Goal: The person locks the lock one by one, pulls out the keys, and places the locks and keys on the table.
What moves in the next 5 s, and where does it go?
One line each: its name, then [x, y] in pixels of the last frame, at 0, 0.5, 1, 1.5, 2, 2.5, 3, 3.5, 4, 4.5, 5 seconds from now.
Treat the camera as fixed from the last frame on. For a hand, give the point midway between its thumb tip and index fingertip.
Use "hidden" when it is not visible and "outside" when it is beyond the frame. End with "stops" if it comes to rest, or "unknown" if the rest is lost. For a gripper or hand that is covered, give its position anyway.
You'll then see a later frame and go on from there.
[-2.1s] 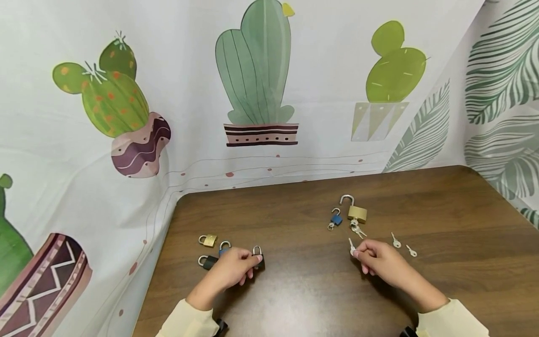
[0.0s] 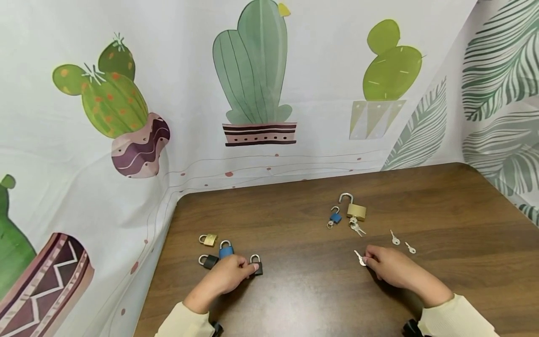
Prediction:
small blue padlock: [335, 216] [335, 216] [335, 216] [335, 216] [335, 216] [335, 216] [335, 218] [335, 219] [337, 221] [325, 217] [311, 223]
small silver key: [329, 224] [329, 224] [329, 224] [329, 224] [329, 224] [329, 224] [331, 224] [330, 225] [331, 227] [321, 224] [308, 232]
left hand: [245, 270] [246, 270] [246, 270] [246, 262] [250, 249] [261, 238] [270, 232] [279, 228] [281, 230] [286, 232] [293, 234]
right hand: [359, 262] [359, 262] [359, 261] [357, 253] [342, 232] [331, 219] [328, 218] [327, 220] [328, 222] [316, 219] [302, 226]

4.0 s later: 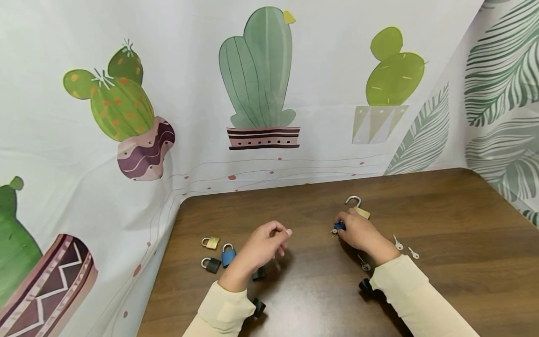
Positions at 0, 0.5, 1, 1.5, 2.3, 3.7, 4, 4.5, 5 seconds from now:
small blue padlock: [339, 225] [328, 221] [314, 227] [305, 233] stops
small silver key: [334, 231] [324, 228] [311, 236] [308, 241] [303, 250] hidden hidden hidden hidden
left hand: [284, 233] [290, 236] [296, 238] [299, 243] [300, 243] stops
right hand: [331, 225] [319, 222] [305, 229] [296, 237] [301, 225] [302, 230] [301, 225] [307, 230] [307, 230]

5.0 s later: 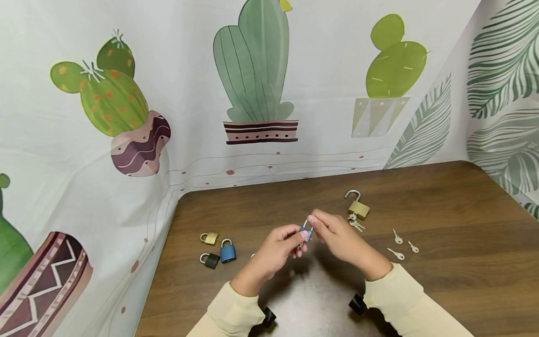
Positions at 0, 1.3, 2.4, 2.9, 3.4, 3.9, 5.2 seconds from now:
small blue padlock: [307, 232] [304, 234] [295, 225] [295, 222] [296, 223] [297, 223] [288, 217]
small silver key: hidden [299, 247] [302, 240] [303, 235] [303, 231] [305, 230] [302, 226]
left hand: [302, 237] [301, 239] [292, 230] [291, 228] [292, 227] [293, 228] [284, 222]
right hand: [305, 226] [302, 230] [297, 237] [294, 240] [297, 238] stops

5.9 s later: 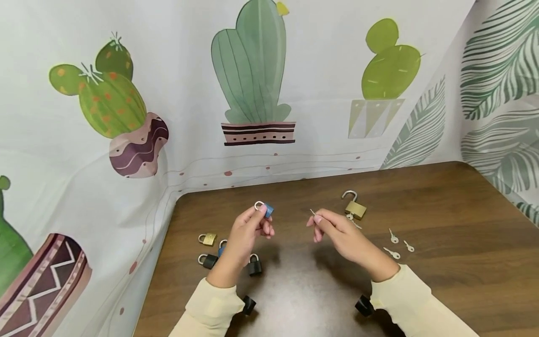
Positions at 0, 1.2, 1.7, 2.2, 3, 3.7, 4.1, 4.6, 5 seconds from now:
small blue padlock: [266, 209] [242, 217] [237, 222] [235, 226] stops
small silver key: [313, 213] [331, 237] [332, 248] [333, 256] [335, 257] stops
left hand: [262, 213] [236, 224] [232, 226] [229, 231] [228, 231] [227, 232] [227, 228] [231, 222] [241, 219]
right hand: [306, 222] [325, 239] [326, 248] [330, 254] [333, 254] [333, 251] [332, 249] [337, 226] [343, 209]

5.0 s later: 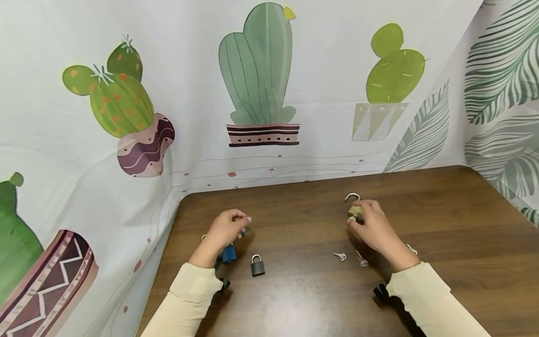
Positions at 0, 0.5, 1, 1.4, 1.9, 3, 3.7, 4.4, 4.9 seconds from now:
large brass padlock with keys: [356, 213] [355, 212] [356, 212] [357, 212] [354, 213] [333, 211] [316, 225] [306, 235] [310, 239]
left hand: [244, 219] [260, 219] [269, 218] [277, 222] [284, 226] [295, 230] [304, 234] [304, 234] [307, 238]
right hand: [346, 211] [350, 210] [353, 213] [353, 213] [351, 213] [329, 212] [310, 226] [300, 235] [302, 218]

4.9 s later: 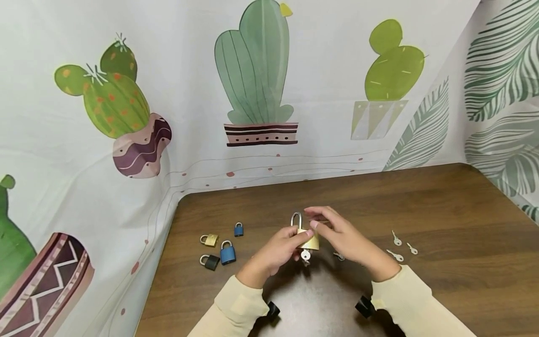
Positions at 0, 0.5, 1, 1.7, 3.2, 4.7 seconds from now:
large brass padlock with keys: [309, 240] [317, 248] [317, 247] [312, 242] [320, 247] [320, 249]
left hand: [306, 238] [315, 245] [314, 244] [309, 239] [320, 249] [321, 250]
right hand: [301, 218] [299, 221] [301, 220] [307, 215] [317, 218] [316, 226]

